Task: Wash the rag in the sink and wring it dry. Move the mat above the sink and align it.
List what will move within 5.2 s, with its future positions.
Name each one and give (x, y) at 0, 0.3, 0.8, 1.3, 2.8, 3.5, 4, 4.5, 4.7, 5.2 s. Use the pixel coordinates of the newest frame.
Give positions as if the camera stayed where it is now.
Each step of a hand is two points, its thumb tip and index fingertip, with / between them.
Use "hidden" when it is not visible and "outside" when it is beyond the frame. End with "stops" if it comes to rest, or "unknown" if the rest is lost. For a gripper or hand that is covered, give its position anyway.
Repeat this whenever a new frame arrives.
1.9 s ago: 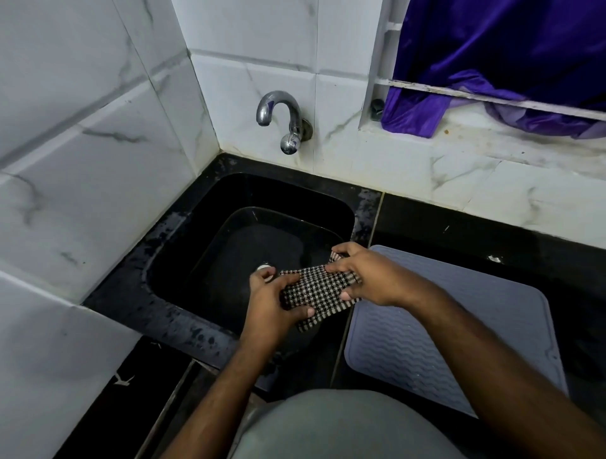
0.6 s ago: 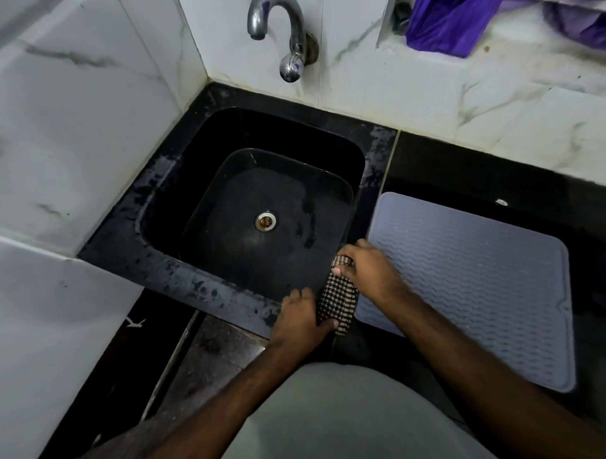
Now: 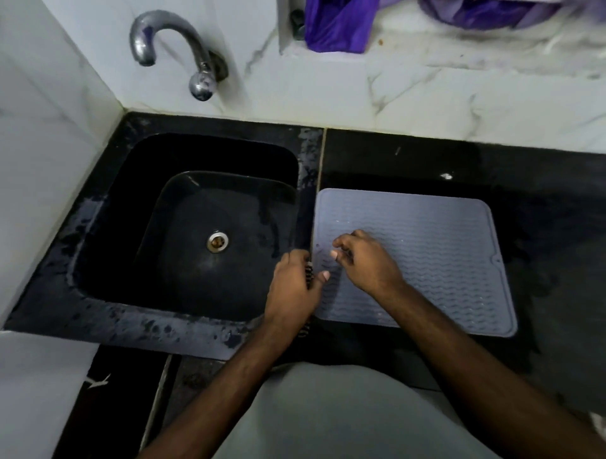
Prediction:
gray ribbed silicone mat: (412, 259) (412, 259) (405, 260) (408, 261) (395, 186) (395, 188) (398, 184) (402, 188) stops
left hand: (325, 272)/(309, 260) (365, 266)/(343, 236) (378, 243)/(339, 220) (356, 220)/(333, 224) (335, 136)/(323, 147) (365, 166)/(338, 150) (367, 167)/(342, 148) (374, 169)/(347, 149) stops
right hand: (333, 250)/(334, 245) (401, 252)/(402, 247) (472, 257)/(482, 249) (475, 240)/(495, 236) (470, 150)/(464, 160) (416, 169)/(433, 153) (404, 174)/(413, 157) (410, 178)/(419, 161) (411, 177)/(420, 159) (414, 179)/(426, 160)

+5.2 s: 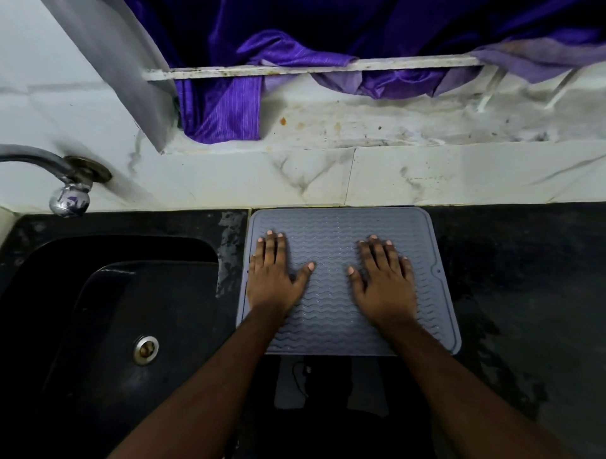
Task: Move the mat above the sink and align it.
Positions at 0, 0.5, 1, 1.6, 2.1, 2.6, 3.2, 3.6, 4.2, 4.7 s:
left hand: (310, 262)/(278, 232) (308, 261)/(277, 230) (309, 261)/(275, 230) (270, 310)/(244, 290) (257, 335)/(243, 322) (263, 339)/(243, 317) (240, 329)/(240, 322) (242, 326)/(240, 322) (243, 327)/(238, 315) (249, 302)/(250, 270)
right hand: (354, 267)/(367, 240) (350, 265)/(363, 239) (350, 265)/(359, 241) (289, 317)/(286, 295) (274, 356)/(269, 337) (273, 350)/(269, 333) (279, 349)/(267, 337) (277, 348)/(271, 338) (275, 350)/(267, 338) (287, 297)/(289, 270)

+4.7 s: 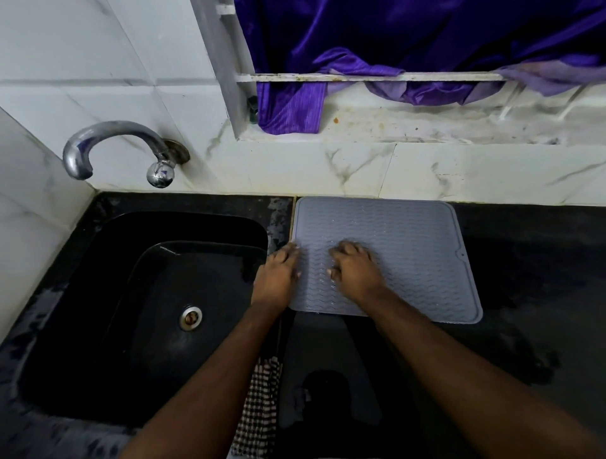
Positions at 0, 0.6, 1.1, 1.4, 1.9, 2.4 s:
left hand: (296, 271)/(298, 244) (298, 268)/(296, 244) (297, 268)/(295, 245) (297, 267)/(296, 243) (290, 311)/(278, 284) (289, 310)/(281, 286)
right hand: (329, 268)/(330, 247) (317, 268)/(321, 240) (317, 268)/(320, 240) (316, 268)/(320, 239) (322, 313)/(317, 294) (323, 317)/(317, 292)

